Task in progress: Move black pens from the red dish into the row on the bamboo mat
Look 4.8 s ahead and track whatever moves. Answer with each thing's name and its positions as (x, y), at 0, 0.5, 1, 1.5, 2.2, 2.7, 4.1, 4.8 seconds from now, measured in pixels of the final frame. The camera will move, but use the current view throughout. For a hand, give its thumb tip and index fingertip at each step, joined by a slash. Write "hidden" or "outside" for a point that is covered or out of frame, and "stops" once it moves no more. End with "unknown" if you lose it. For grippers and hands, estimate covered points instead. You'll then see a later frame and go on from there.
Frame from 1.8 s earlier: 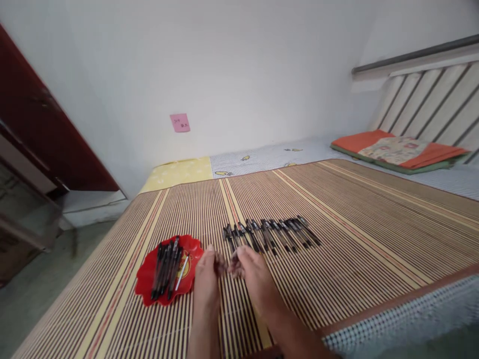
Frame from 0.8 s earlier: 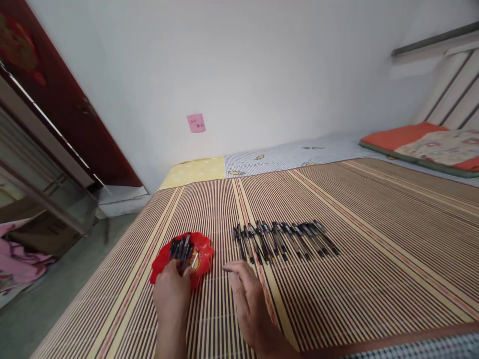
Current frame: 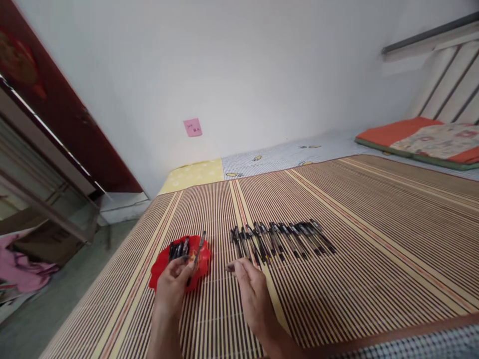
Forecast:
black pen: (199, 251) (240, 252) (232, 270) (248, 261) (243, 263) (244, 264) (237, 269) (236, 266)
left hand: (194, 260)/(189, 257) (235, 260)/(232, 255) (235, 256)/(236, 258) (251, 268)/(246, 277) (250, 265)/(242, 272) (250, 263)/(244, 273) (242, 266)/(238, 281) (250, 265)/(247, 274)
right hand: (236, 262)/(225, 272) (233, 259)/(234, 265) (241, 254)/(239, 258) (254, 242)/(256, 253) (247, 250)/(249, 257) (247, 250)/(249, 256) (284, 232)/(287, 238) (263, 240)/(261, 241)

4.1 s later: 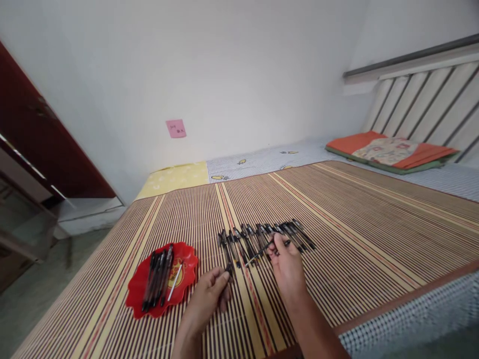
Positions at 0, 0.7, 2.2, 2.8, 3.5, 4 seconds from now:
black pen: (227, 274) (227, 271) (227, 274) (313, 235) (315, 234) hidden
left hand: (233, 270)/(229, 287) (240, 268)/(237, 279) unknown
right hand: (273, 233)/(275, 239) (253, 242)/(250, 244) (228, 263)/(228, 266) (304, 228)/(310, 231) (305, 219)/(308, 224) unknown

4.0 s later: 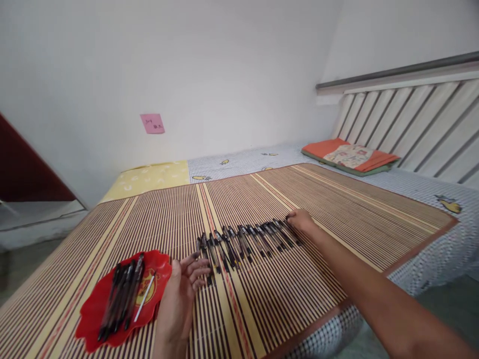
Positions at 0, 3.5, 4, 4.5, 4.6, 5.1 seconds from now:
left hand: (178, 257)/(196, 255) outside unknown

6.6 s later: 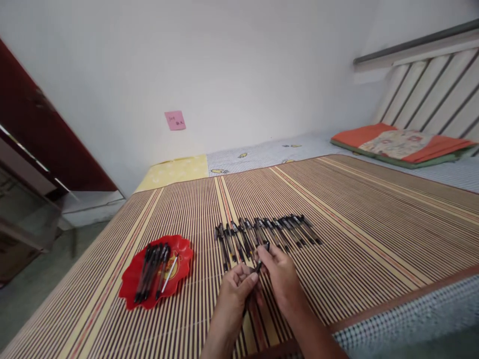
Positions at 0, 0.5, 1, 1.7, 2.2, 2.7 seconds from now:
black pen: (255, 272) (247, 283) (245, 287) (246, 292) (249, 296) (239, 290)
left hand: (260, 273)/(253, 282) (254, 273)/(247, 274) (252, 272)/(250, 278) (251, 270)/(255, 286) (255, 274)/(260, 292) (243, 272)/(242, 279)
right hand: (260, 243)/(260, 254) (252, 254)/(255, 262) (251, 256)/(250, 263) (254, 252)/(251, 258) (259, 247)/(257, 252) (279, 239)/(282, 246)

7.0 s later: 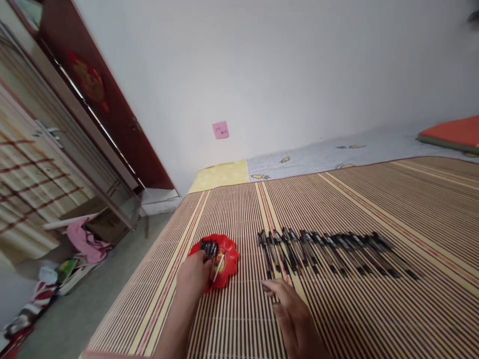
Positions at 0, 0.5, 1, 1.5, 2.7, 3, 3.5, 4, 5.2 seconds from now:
black pen: (212, 259) (214, 247) (287, 284) (287, 303) (288, 290) (283, 315) (283, 319) (280, 325) (270, 302)
left hand: (208, 260)/(208, 265) (218, 252)/(215, 259) (297, 296)/(284, 294) (299, 298)/(292, 305) (297, 293)/(286, 302) (287, 290)/(288, 306) (293, 297)/(296, 322) (291, 310)/(284, 323) (289, 291)/(283, 291)
right hand: (276, 303)/(263, 283) (280, 287)/(268, 284) (285, 270)/(291, 285) (308, 259)/(305, 261) (286, 271)/(292, 283) (290, 273)/(289, 284) (299, 263)/(296, 272) (346, 248)/(344, 262) (311, 258)/(302, 257)

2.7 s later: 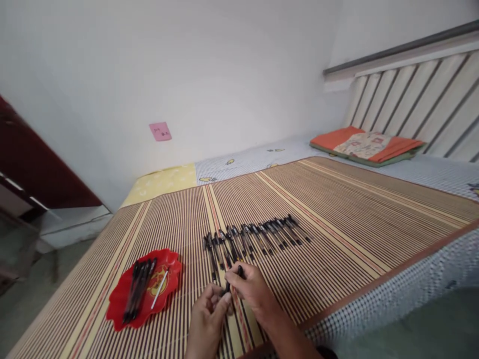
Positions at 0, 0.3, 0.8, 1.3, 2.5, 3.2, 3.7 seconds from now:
black pen: (226, 292) (221, 320) (221, 324) (219, 332) (211, 312) (219, 316) (222, 294)
left hand: (232, 293)/(225, 304) (224, 293)/(227, 308) (229, 297)/(233, 321) (229, 312)/(225, 326) (227, 293)/(225, 294) (234, 297)/(230, 305) (220, 300)/(218, 291)
right hand: (224, 274)/(231, 283) (227, 275)/(228, 285) (234, 262)/(235, 271) (268, 238)/(269, 249) (242, 255)/(237, 255) (241, 260)/(244, 264) (218, 293)/(215, 295)

